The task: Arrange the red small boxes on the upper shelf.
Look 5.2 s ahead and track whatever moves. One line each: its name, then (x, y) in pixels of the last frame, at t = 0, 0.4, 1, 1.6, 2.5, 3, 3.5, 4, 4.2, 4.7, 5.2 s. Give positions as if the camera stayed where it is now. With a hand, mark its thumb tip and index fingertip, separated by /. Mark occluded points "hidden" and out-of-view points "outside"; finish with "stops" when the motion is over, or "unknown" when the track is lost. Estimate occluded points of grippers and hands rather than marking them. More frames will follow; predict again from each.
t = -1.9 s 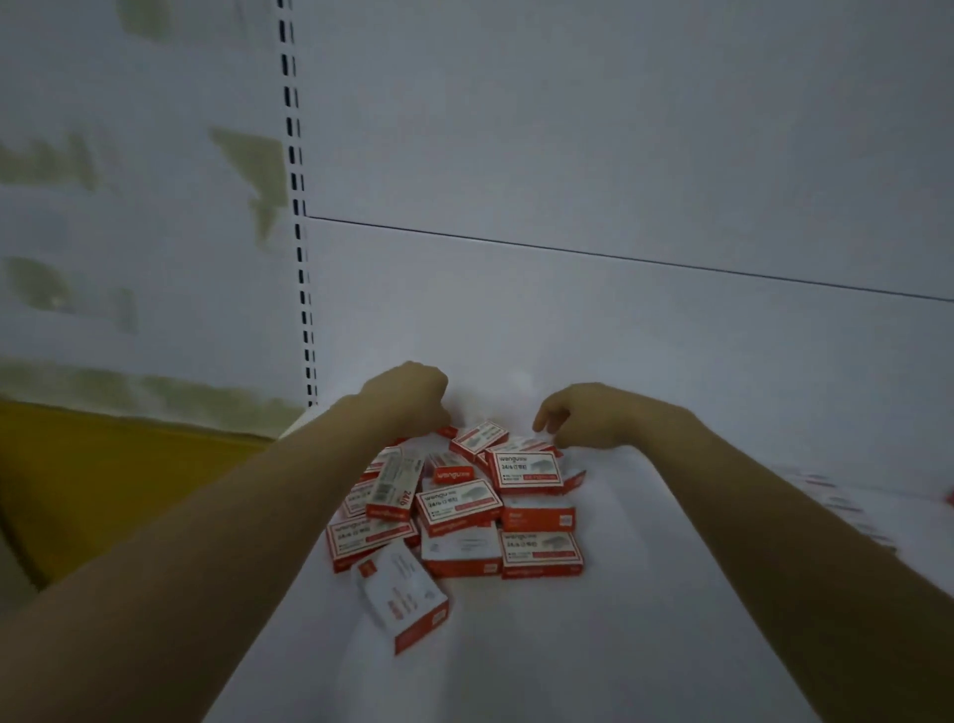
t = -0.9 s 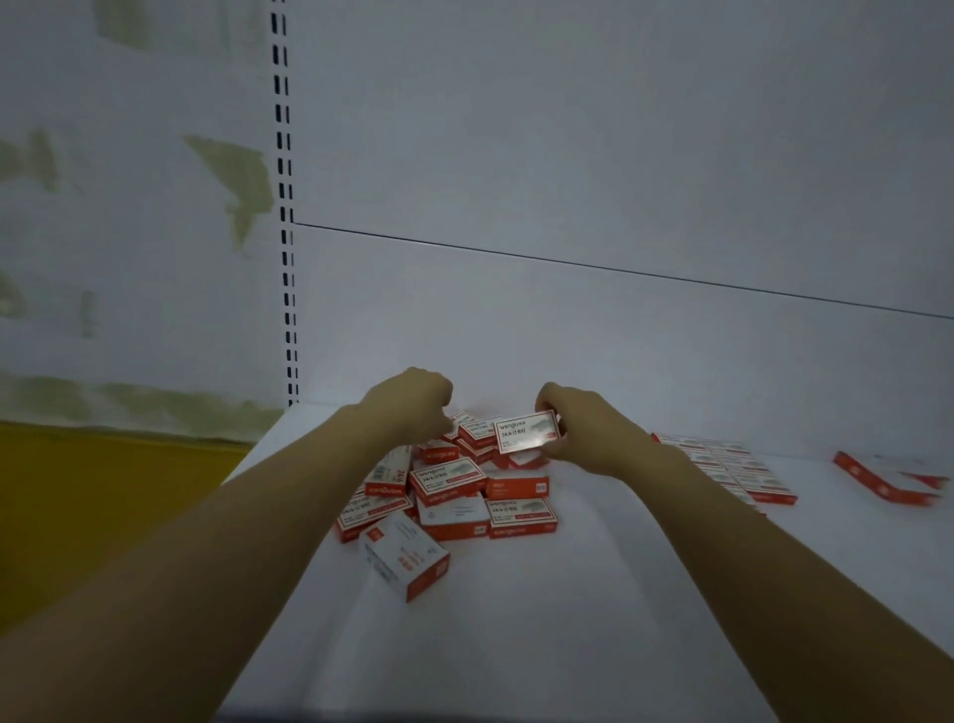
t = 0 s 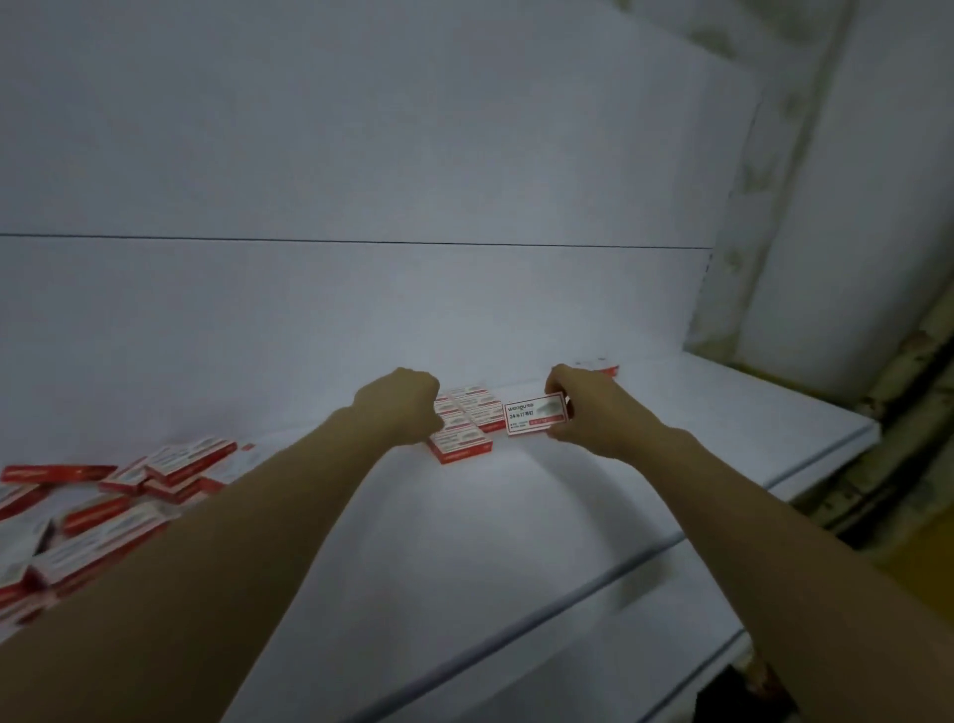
red staple box with printed label: (535, 413) (564, 383) (471, 376) (452, 386) (445, 389) (451, 380) (451, 379) (465, 388) (492, 415) (508, 431) (504, 431)
left hand: (439, 413)/(430, 397) (507, 389)/(502, 370) (461, 391)/(452, 352) (435, 362)/(444, 388) (446, 404)/(442, 373) (451, 388)/(436, 360) (450, 389)/(435, 361) (466, 403)/(450, 374) (472, 434)/(448, 392) (465, 454)/(435, 425) (467, 450)/(440, 427)
right hand: (545, 427)/(545, 397) (579, 393)/(578, 369) (495, 386)/(483, 354) (464, 357)/(454, 390) (453, 399)/(450, 365) (464, 390)/(470, 361) (463, 386)/(472, 358) (469, 399)/(458, 368) (501, 419)/(482, 395) (521, 436)/(506, 413) (518, 438)/(506, 420)

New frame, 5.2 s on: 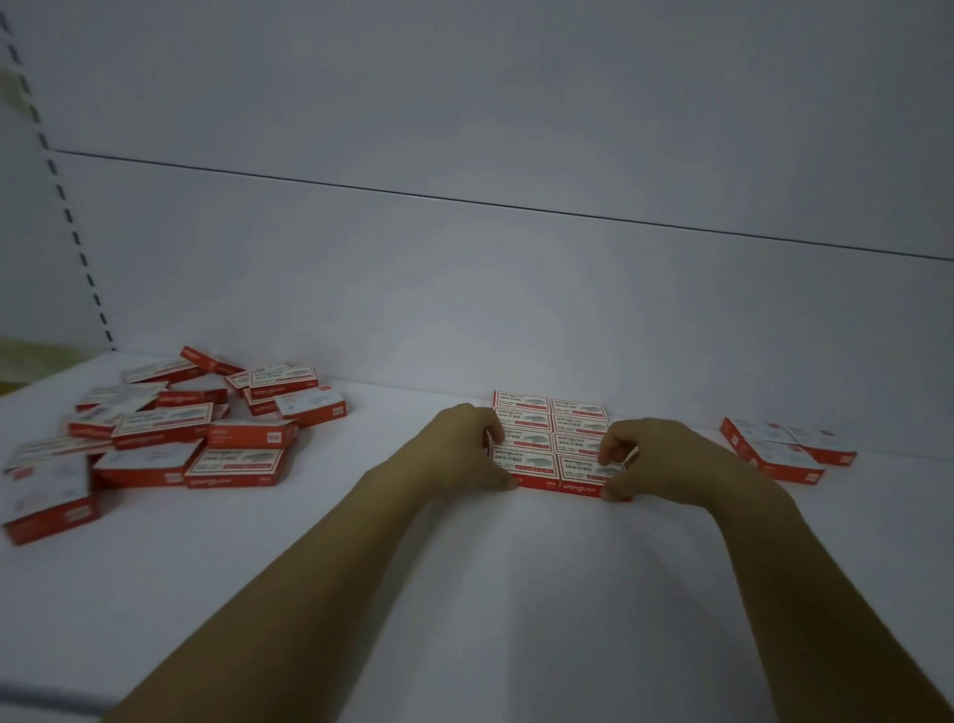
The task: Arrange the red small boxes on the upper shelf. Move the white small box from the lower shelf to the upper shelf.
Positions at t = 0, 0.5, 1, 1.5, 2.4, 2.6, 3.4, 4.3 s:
small white box with orange-red sides: (252, 432) (244, 429) (236, 426) (339, 402) outside outside outside (871, 458)
left hand: (520, 477)/(505, 437) (357, 437)/(351, 407) (105, 444)/(105, 432) (219, 413)/(223, 408) (923, 552)/(909, 513) outside outside (819, 472)/(785, 421)
right hand: (602, 491)/(598, 462) (398, 451)/(396, 417) (228, 444)/(255, 422) (351, 417)/(337, 370) outside outside outside (888, 474)/(866, 427)

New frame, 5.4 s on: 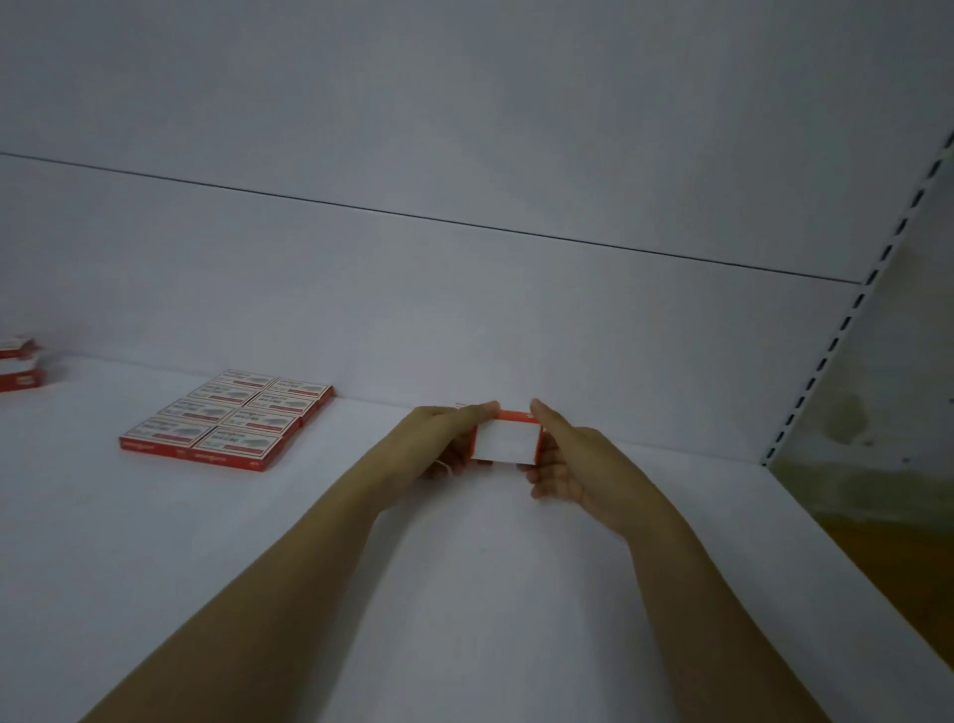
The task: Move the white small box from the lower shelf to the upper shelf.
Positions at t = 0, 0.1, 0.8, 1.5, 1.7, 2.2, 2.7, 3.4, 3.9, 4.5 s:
small white box with orange-red sides: (507, 440) (508, 438) (499, 423) (526, 423) (534, 411) (527, 387) (525, 410) (526, 450) stops
left hand: (495, 402)/(482, 441) (497, 401)/(492, 442) (495, 466)/(520, 419) (533, 453)/(538, 394) (509, 429)/(511, 384) (499, 407)/(501, 358) (504, 429)/(501, 375) (460, 447)/(446, 417) (453, 445)/(433, 427) outside
right hand: (525, 404)/(512, 447) (528, 400)/(515, 447) (480, 453)/(487, 390) (518, 469)/(530, 428) (545, 427)/(567, 398) (540, 412)/(559, 366) (538, 436)/(549, 382) (541, 465)/(544, 442) (543, 466)/(547, 423) (234, 462)/(240, 403)

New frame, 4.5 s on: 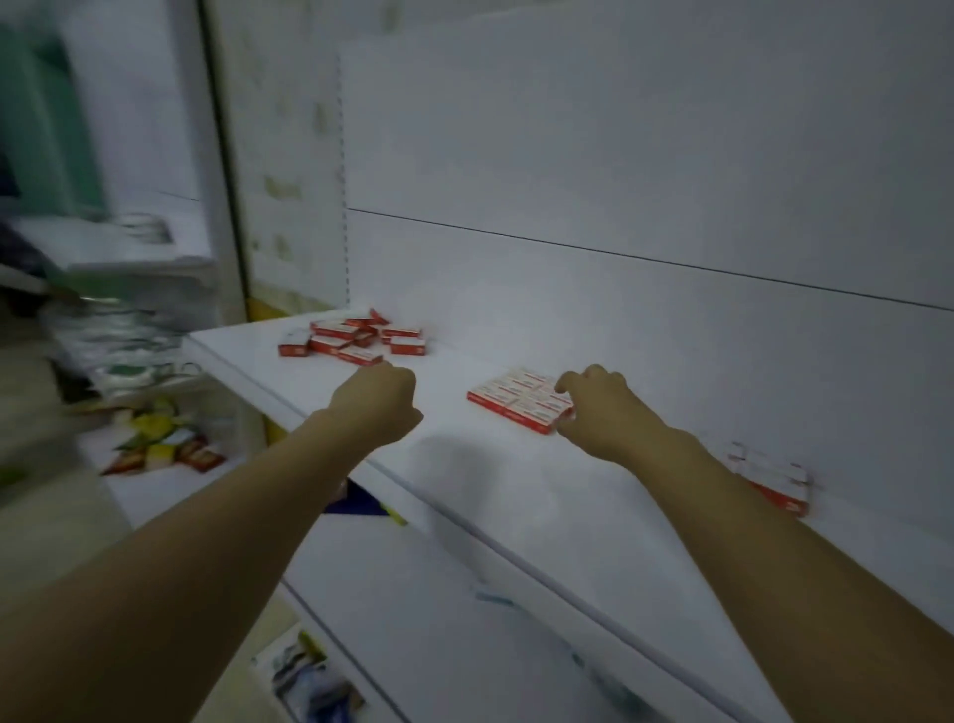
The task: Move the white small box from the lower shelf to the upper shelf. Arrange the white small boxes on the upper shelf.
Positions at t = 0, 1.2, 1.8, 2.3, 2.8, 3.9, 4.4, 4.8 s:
small white box with orange-red sides: (295, 343) (260, 326) (264, 301) (328, 334) outside outside (829, 462) (745, 414)
left hand: (419, 404)/(402, 392) (209, 323)/(200, 322) (273, 307)/(273, 300) (370, 336)/(383, 326) (559, 687)/(618, 631) outside (735, 432)/(723, 413) (705, 453)/(702, 424)
right hand: (554, 412)/(559, 380) (263, 337)/(297, 330) (286, 325)/(304, 326) (364, 360)/(406, 357) outside outside (815, 489)/(857, 476) (719, 427)/(742, 389)

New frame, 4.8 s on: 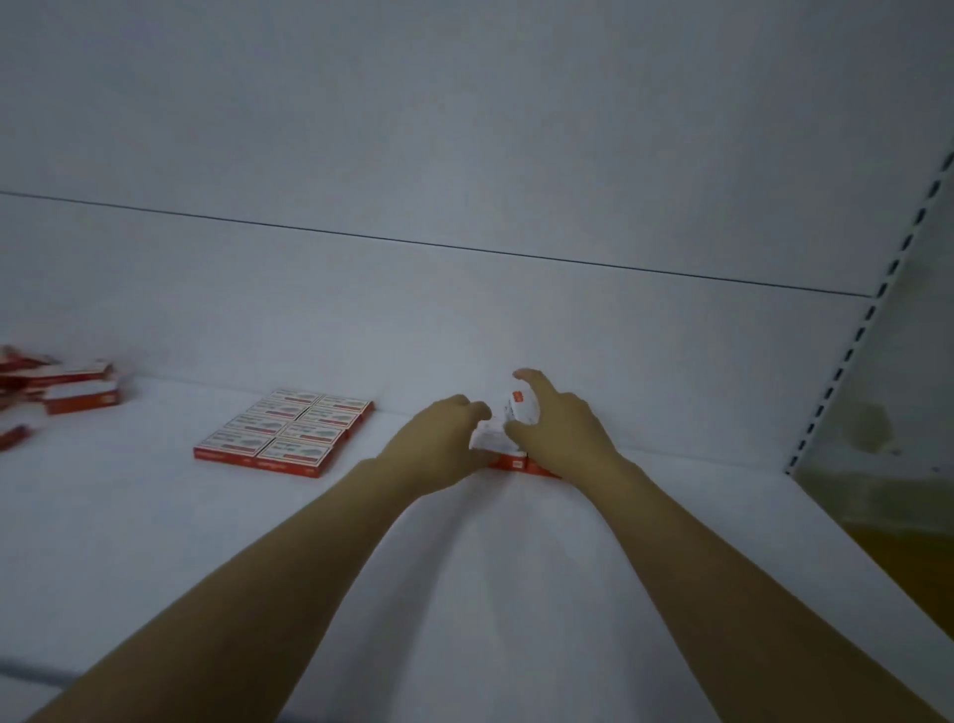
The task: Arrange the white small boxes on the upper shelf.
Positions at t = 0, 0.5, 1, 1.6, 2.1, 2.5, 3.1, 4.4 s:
left hand: (493, 448)/(486, 415) (504, 432)/(502, 380) (494, 411)/(494, 364) (498, 382)/(504, 410) (496, 431)/(498, 383) (495, 426)/(494, 385) (494, 426)/(498, 385) (494, 438)/(499, 393)
right hand: (502, 417)/(515, 371) (540, 382)/(540, 392) (526, 409)/(533, 375) (531, 395)/(533, 437) (522, 431)/(534, 392) (518, 424)/(533, 383) (518, 428)/(535, 392) (526, 433)/(540, 392)

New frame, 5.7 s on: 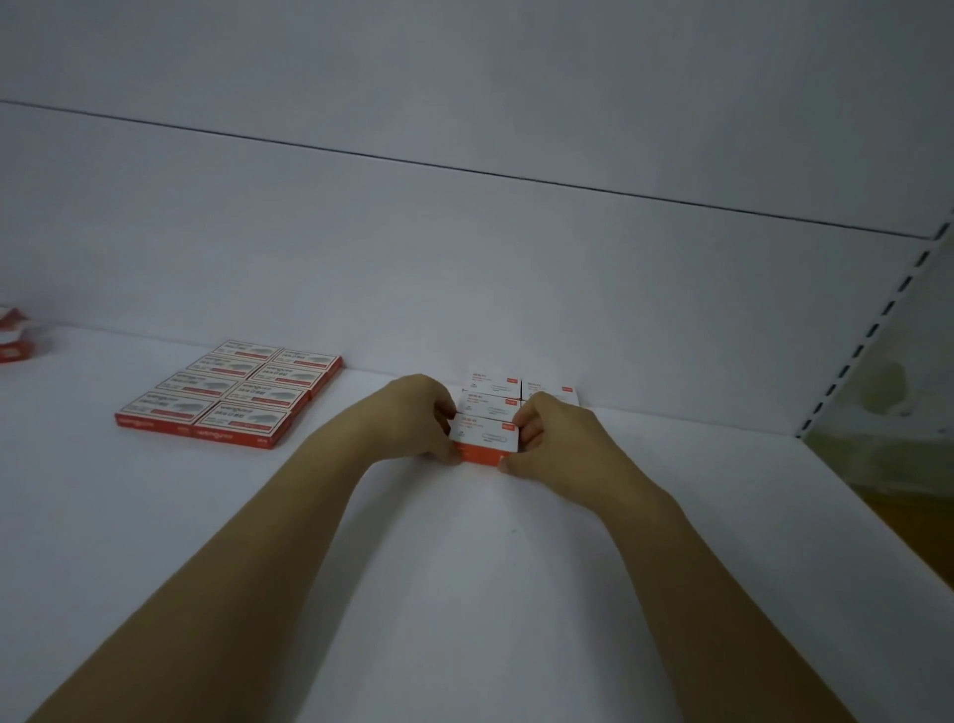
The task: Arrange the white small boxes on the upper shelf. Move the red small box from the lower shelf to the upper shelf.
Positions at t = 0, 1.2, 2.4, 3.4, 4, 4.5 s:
small white box with orange-red sides: (484, 440) hidden hidden (438, 438) (438, 438) hidden
small white box with orange-red sides: (13, 346) (13, 346) (13, 346) (117, 355) hidden hidden
left hand: (455, 461)/(457, 425) outside outside outside outside unknown
right hand: (496, 465)/(509, 429) outside/(21, 372) outside (55, 367)/(113, 328) unknown

